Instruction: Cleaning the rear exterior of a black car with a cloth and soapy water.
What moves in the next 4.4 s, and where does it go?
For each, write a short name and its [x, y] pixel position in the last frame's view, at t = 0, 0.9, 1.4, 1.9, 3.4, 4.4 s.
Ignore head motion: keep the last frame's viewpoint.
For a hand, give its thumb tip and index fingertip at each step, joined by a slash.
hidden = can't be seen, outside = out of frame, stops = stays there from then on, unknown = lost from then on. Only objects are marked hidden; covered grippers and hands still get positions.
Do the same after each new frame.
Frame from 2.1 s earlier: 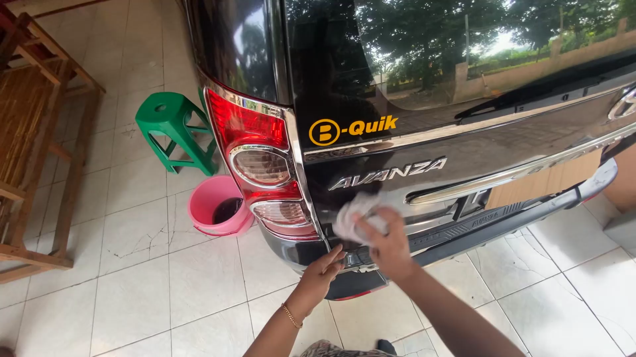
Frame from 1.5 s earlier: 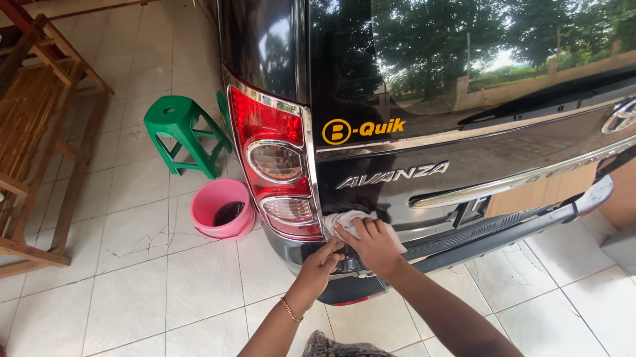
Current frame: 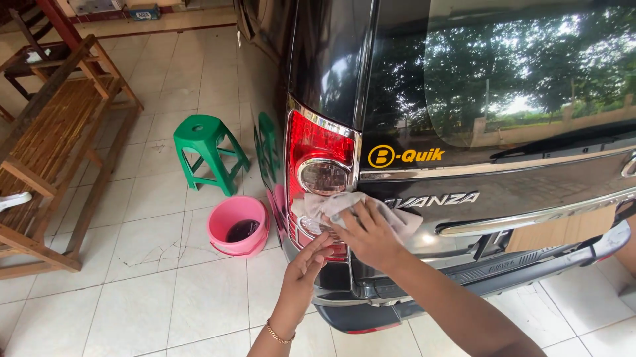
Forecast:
light gray cloth: [348, 210] [338, 113] [376, 135] outside outside outside
left hand: [323, 255]/[325, 234] [316, 183]/[318, 147] [319, 159]/[323, 121] [346, 121]/[348, 78] [369, 6]/outside outside
right hand: [347, 231]/[330, 214] [364, 138]/[348, 103] [367, 158]/[371, 126] [397, 2]/outside outside outside

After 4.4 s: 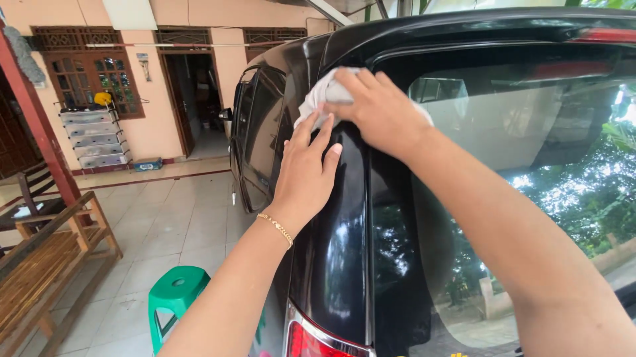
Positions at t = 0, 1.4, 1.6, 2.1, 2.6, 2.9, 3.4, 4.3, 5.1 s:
light gray cloth: [338, 97] [474, 78] [377, 83] [436, 44] [405, 41] [352, 113] [314, 179] [302, 235] [307, 308]
left hand: [338, 148]/[332, 116] [327, 129]/[327, 101] [326, 122]/[324, 93] [309, 120]/[305, 93] [284, 123]/[282, 101] [272, 138]/[274, 113] [242, 188]/[249, 163] [212, 294]/[224, 259] outside/[232, 331]
right hand: [354, 116]/[330, 108] [456, 75]/[458, 54] [364, 82]/[369, 63] [384, 15]/[384, 8] [328, 74]/[327, 65] [306, 153]/[302, 140] [296, 183]/[271, 139] [311, 277]/[277, 233] [319, 340]/[289, 290]

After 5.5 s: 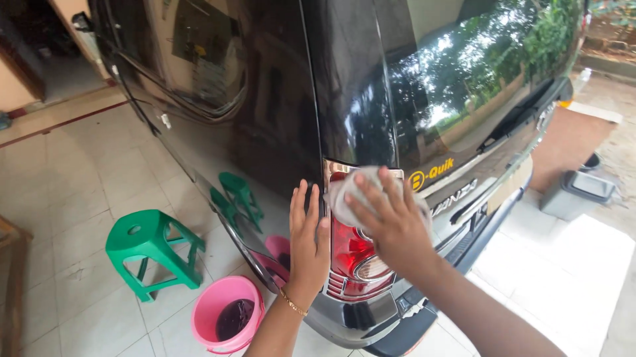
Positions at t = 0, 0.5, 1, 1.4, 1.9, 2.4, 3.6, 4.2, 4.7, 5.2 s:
light gray cloth: [370, 196] [325, 228] [354, 276] [352, 208] [369, 265] [366, 265] [367, 262] [325, 226] [342, 307] [333, 297]
left hand: [326, 219]/[316, 187] [306, 243]/[298, 210] [320, 289]/[322, 271] [319, 284]/[319, 260] [325, 285]/[325, 259] [330, 290]/[330, 266] [321, 295]/[321, 270] [302, 299]/[302, 276] [273, 321]/[275, 298] [296, 315]/[298, 293]
right hand: [378, 227]/[347, 197] [329, 202]/[311, 173] [335, 292]/[321, 264] [351, 211]/[328, 182] [386, 278]/[370, 254] [387, 277]/[377, 248] [361, 265]/[384, 244] [320, 257]/[305, 233] [340, 330]/[327, 308] [339, 323]/[330, 304]

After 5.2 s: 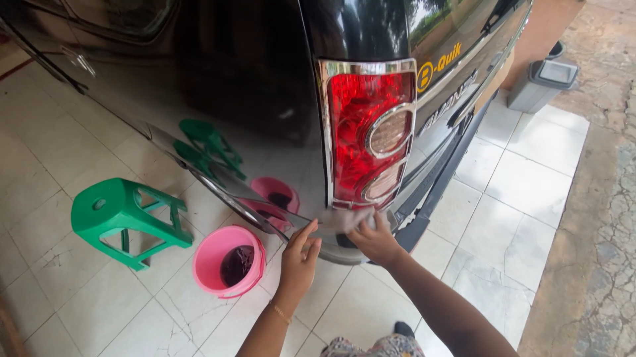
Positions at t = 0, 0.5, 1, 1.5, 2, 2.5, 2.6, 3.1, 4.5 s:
light gray cloth: [346, 220] [407, 190] [409, 199] [364, 248] [348, 223] [352, 229] [361, 204] [365, 232] [391, 245]
left hand: [320, 242]/[316, 222] [335, 243]/[333, 222] [331, 251]/[330, 232] [326, 257]/[324, 238] [313, 256]/[310, 238] [311, 260]/[308, 240] [313, 259]/[310, 239] [319, 252]/[316, 233] [366, 238]/[373, 238]
right hand: [356, 242]/[345, 227] [390, 204]/[409, 186] [397, 211]/[415, 191] [363, 266]/[349, 251] [336, 230]/[329, 213] [361, 248]/[349, 242] [359, 231]/[347, 220] [372, 252]/[361, 236] [419, 257]/[416, 216]

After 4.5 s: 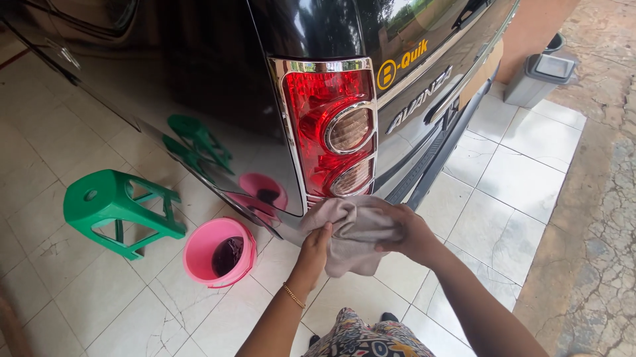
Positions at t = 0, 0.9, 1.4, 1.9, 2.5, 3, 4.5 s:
light gray cloth: [353, 234] [378, 223] [401, 135] [382, 198] [396, 188] [449, 102] [445, 126]
left hand: [330, 228]/[339, 228] [318, 216]/[320, 215] [343, 219]/[346, 213] [364, 217]/[364, 206] [377, 207]/[375, 195] [384, 204]/[382, 192] [380, 209]/[376, 198]
right hand: [377, 246]/[377, 206] [400, 197]/[391, 195] [362, 170]/[380, 142] [388, 189]/[391, 180] [390, 187]/[398, 176] [416, 119]/[432, 97] [443, 131]/[440, 131]

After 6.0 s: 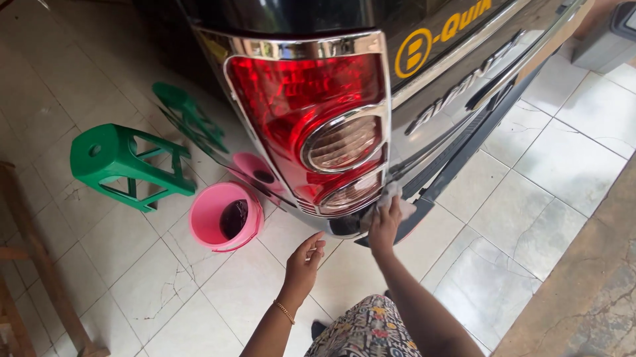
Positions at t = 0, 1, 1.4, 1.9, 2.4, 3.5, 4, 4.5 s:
light gray cloth: [392, 203] [339, 230] [293, 222] [363, 225] [342, 235] [319, 233] [334, 235] [337, 232]
left hand: [322, 250]/[322, 235] [274, 275]/[275, 259] [273, 276]/[275, 261] [269, 280]/[270, 263] [283, 277]/[286, 261] [285, 281]/[287, 266] [276, 284]/[278, 268] [280, 281]/[282, 266]
right hand: [378, 210]/[383, 199] [321, 245]/[310, 229] [283, 239]/[267, 221] [361, 243]/[346, 232] [330, 244]/[337, 227] [300, 256]/[287, 246] [314, 255]/[298, 238] [315, 253]/[303, 233]

